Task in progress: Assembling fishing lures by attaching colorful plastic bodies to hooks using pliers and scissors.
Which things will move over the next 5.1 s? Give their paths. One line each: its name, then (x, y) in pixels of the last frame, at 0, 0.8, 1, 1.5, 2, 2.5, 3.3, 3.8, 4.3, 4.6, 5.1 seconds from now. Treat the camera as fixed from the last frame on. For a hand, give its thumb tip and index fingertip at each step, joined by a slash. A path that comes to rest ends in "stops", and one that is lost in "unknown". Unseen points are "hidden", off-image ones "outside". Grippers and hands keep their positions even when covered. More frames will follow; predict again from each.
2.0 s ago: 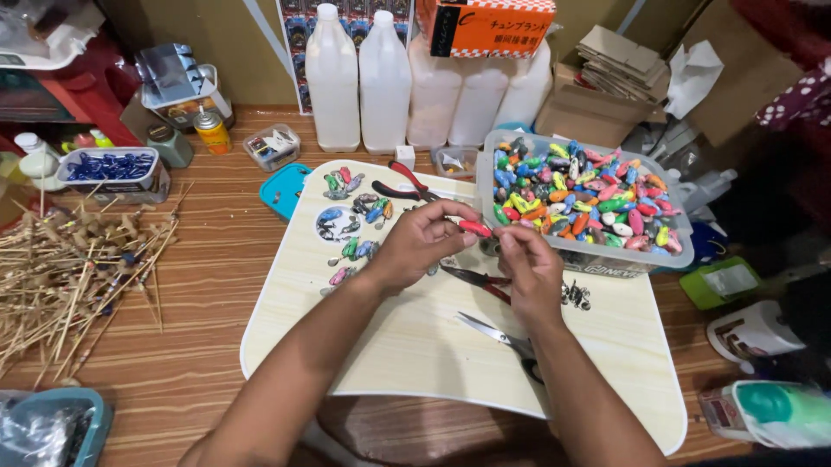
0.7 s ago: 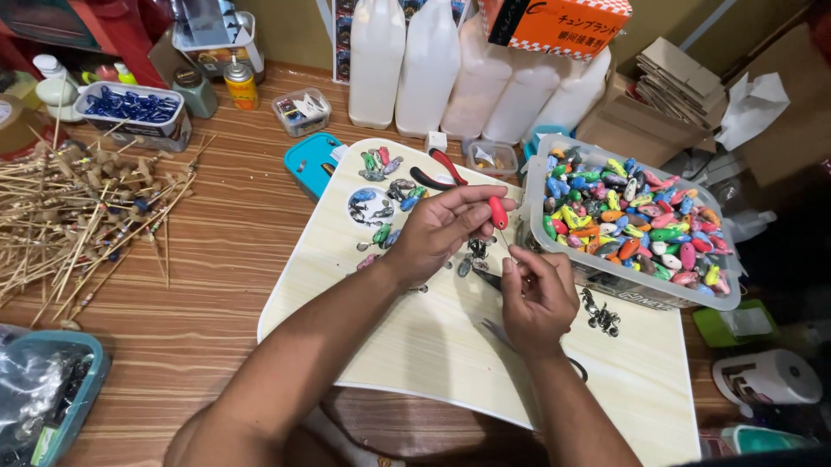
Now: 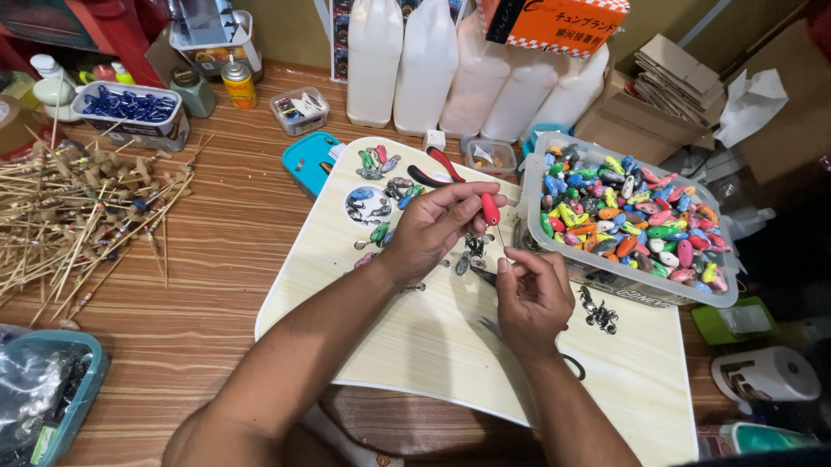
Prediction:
red plastic lure body: (490, 208) (508, 235) (508, 234) (509, 239) (504, 246) (503, 256) (503, 242) (501, 244) (500, 241) (483, 208) (514, 267)
left hand: (475, 198)/(496, 181) (493, 227)/(513, 215) (493, 225)/(513, 214) (496, 231)/(514, 219) (491, 234)/(511, 227) (490, 243)/(503, 236) (492, 231)/(513, 225) (503, 259)/(505, 231) (509, 259)/(502, 225) (491, 218)/(480, 204) (517, 271)/(520, 260)
right hand: (502, 260)/(508, 248) (507, 258)/(514, 250) (506, 258)/(514, 250) (508, 259)/(514, 252) (503, 259)/(505, 255) (501, 273)/(503, 269) (497, 269)/(499, 257) (481, 271)/(486, 261) (484, 267)/(486, 258) (487, 262)/(486, 255) (534, 262)/(534, 254)

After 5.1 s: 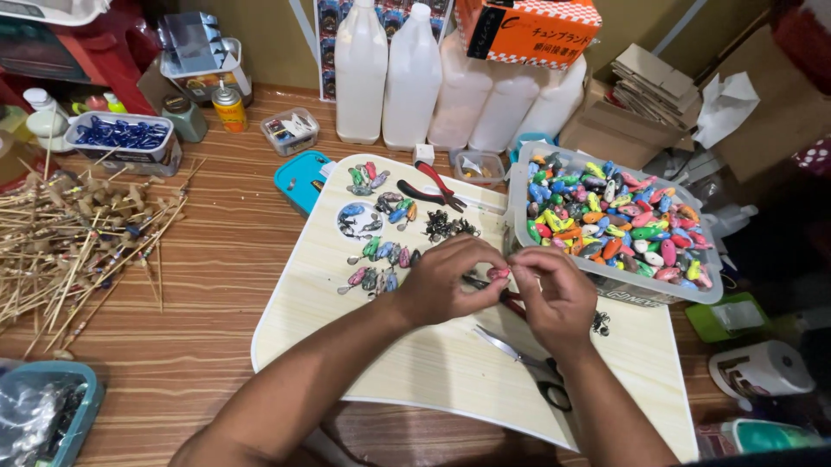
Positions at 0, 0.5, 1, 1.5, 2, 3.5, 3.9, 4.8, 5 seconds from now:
red plastic lure body: (497, 274) (488, 272) (488, 267) (483, 266) (482, 277) (517, 255) (515, 263) stops
left hand: (500, 277)/(503, 267) (493, 274)/(492, 266) (489, 266)/(498, 254) (493, 268)/(489, 263) (489, 287)/(493, 279) (486, 255)/(485, 238) (487, 259)/(491, 257) (490, 264)/(495, 261) (493, 268)/(503, 244)
right hand: (517, 268)/(517, 261) (557, 263)/(557, 257) (504, 267)/(504, 246) (508, 267)/(507, 253) (510, 283)/(505, 287) (528, 261)/(527, 248) (517, 267)/(517, 255) stops

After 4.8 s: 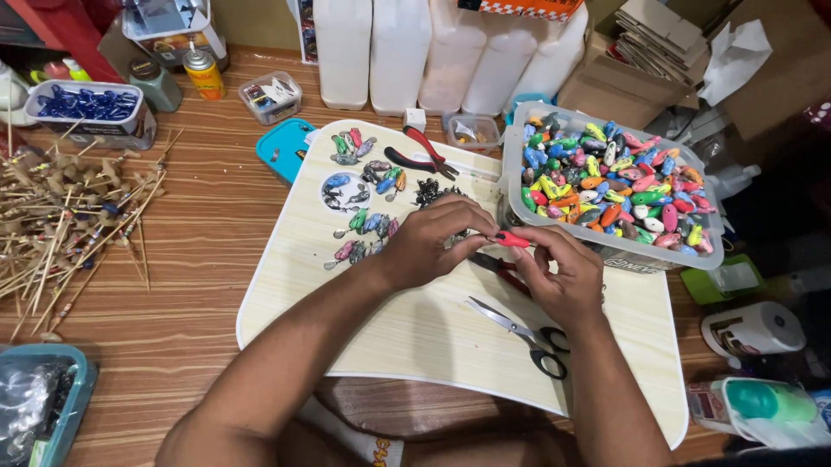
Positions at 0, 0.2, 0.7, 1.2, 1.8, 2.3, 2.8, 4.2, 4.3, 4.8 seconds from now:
red plastic lure body: (513, 239) (517, 239) (515, 242) (518, 238) (509, 249) (507, 258) (493, 252) (497, 267) (495, 256) (501, 244)
left hand: (486, 237)/(492, 234) (490, 242)/(501, 216) (492, 235)/(502, 231) (494, 240)/(499, 237) (498, 245)/(509, 223) (503, 250)/(505, 245) (497, 242)/(496, 246) (509, 253)/(512, 252) (502, 240)/(501, 242) (504, 252)/(492, 235)
right hand: (515, 248)/(514, 231) (517, 244)/(519, 227) (527, 249)/(528, 233) (543, 238)/(542, 237) (519, 248)/(519, 241) (515, 250)/(516, 243) (512, 245)/(512, 244) (516, 242)/(516, 237) (521, 241)/(520, 234) (522, 238)/(517, 235)

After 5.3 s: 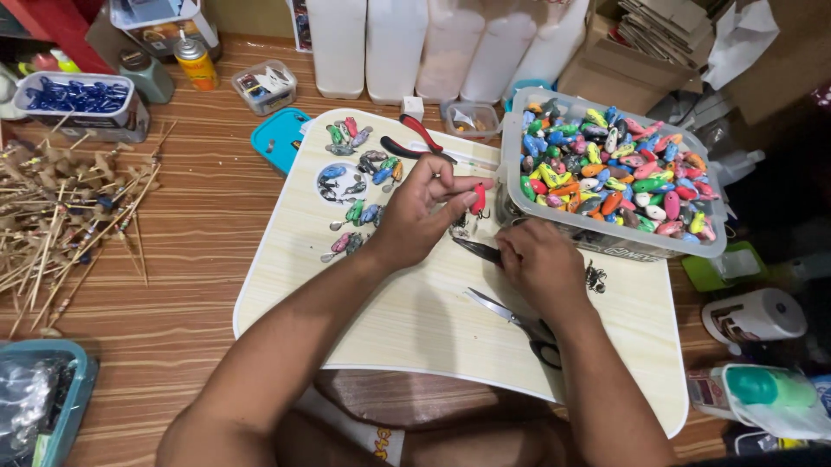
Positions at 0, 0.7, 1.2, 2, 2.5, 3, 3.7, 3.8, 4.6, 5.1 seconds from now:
red plastic lure body: (478, 198) (490, 233) (494, 240) (506, 235) stops
left hand: (473, 197)/(452, 185) (492, 229)/(486, 210) (490, 232)/(497, 227) (499, 242)/(513, 223) (500, 249)/(514, 230) (500, 251)/(510, 230) (492, 238)/(508, 219) (492, 238)/(509, 220) (491, 250)/(509, 238) (495, 246)/(509, 230)
right hand: (503, 247)/(503, 239) (505, 239)/(501, 234) (506, 250)/(510, 233) (522, 247)/(528, 231) (518, 253)/(529, 237) (512, 258)/(531, 239) (506, 264)/(529, 255) (504, 265)/(527, 256) (509, 260)/(525, 238) (515, 255)/(527, 240)

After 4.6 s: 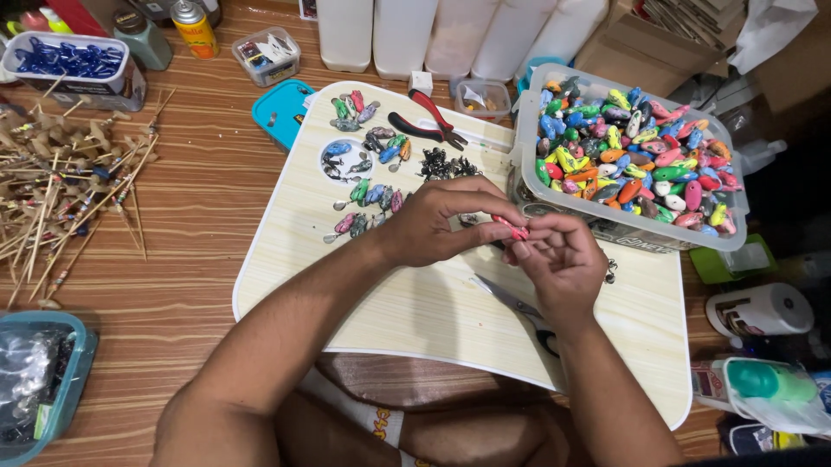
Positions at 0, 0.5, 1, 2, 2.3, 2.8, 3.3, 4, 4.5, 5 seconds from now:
red plastic lure body: (510, 227) (515, 222) (516, 220) (511, 224) (511, 219) (508, 206) (504, 204) (493, 198) (491, 196) (490, 184)
red-handled needle-nose pliers: (500, 245) (500, 245) (500, 245) (500, 245) (500, 245) (515, 242) (529, 253) (547, 236) (549, 232) (551, 226)
left hand: (501, 233)/(522, 221) (506, 229)/(522, 212) (504, 228)/(517, 205) (504, 231)/(502, 210) (500, 224)/(507, 200) (501, 221)/(513, 183) (498, 237)/(510, 178) (497, 230)/(500, 177) (497, 225)/(499, 178) (489, 192)/(492, 171)
right hand: (519, 244)/(536, 222) (525, 239)/(538, 223) (525, 239)/(539, 224) (510, 239)/(530, 223) (510, 235)/(528, 213) (525, 263)/(525, 234) (532, 271)/(535, 252) (542, 254)/(532, 234) (551, 250)/(540, 228) (555, 244)/(547, 223)

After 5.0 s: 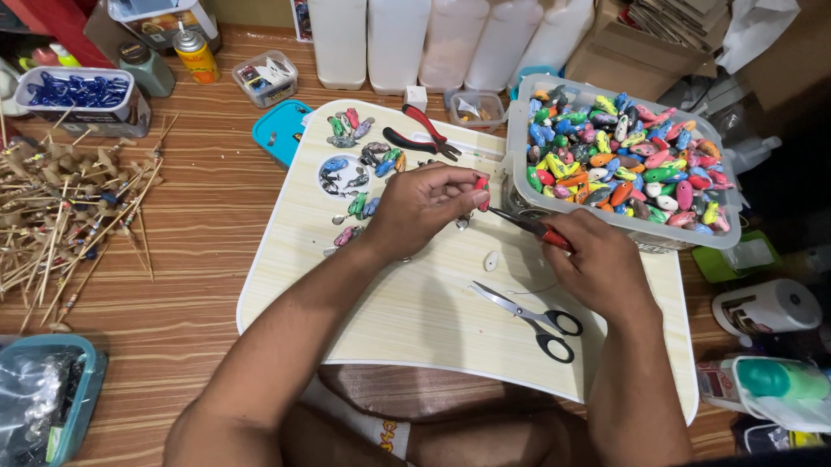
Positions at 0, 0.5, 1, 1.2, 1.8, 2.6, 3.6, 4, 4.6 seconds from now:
red plastic lure body: (482, 192) (485, 199) (483, 201) (483, 202) (484, 208) (476, 189) (502, 221) (504, 227) (507, 234)
red-handled needle-nose pliers: (538, 230) (538, 234) (539, 231) (539, 232) (536, 242) (538, 235) (518, 248) (507, 255) (507, 255)
left hand: (481, 200)/(483, 179) (483, 201)/(484, 184) (483, 205)/(482, 192) (484, 206)/(483, 194) (485, 210)/(486, 199) (469, 188)/(478, 173) (490, 225)/(499, 208) (496, 232)/(508, 216) (497, 244)/(513, 224)
right hand: (549, 247)/(541, 228) (548, 250)/(542, 236) (552, 246)/(543, 223) (550, 246)/(540, 222) (543, 256)/(540, 239) (545, 251)/(545, 235) (530, 253)/(539, 248) (520, 243)/(522, 220) (527, 247)/(538, 227)

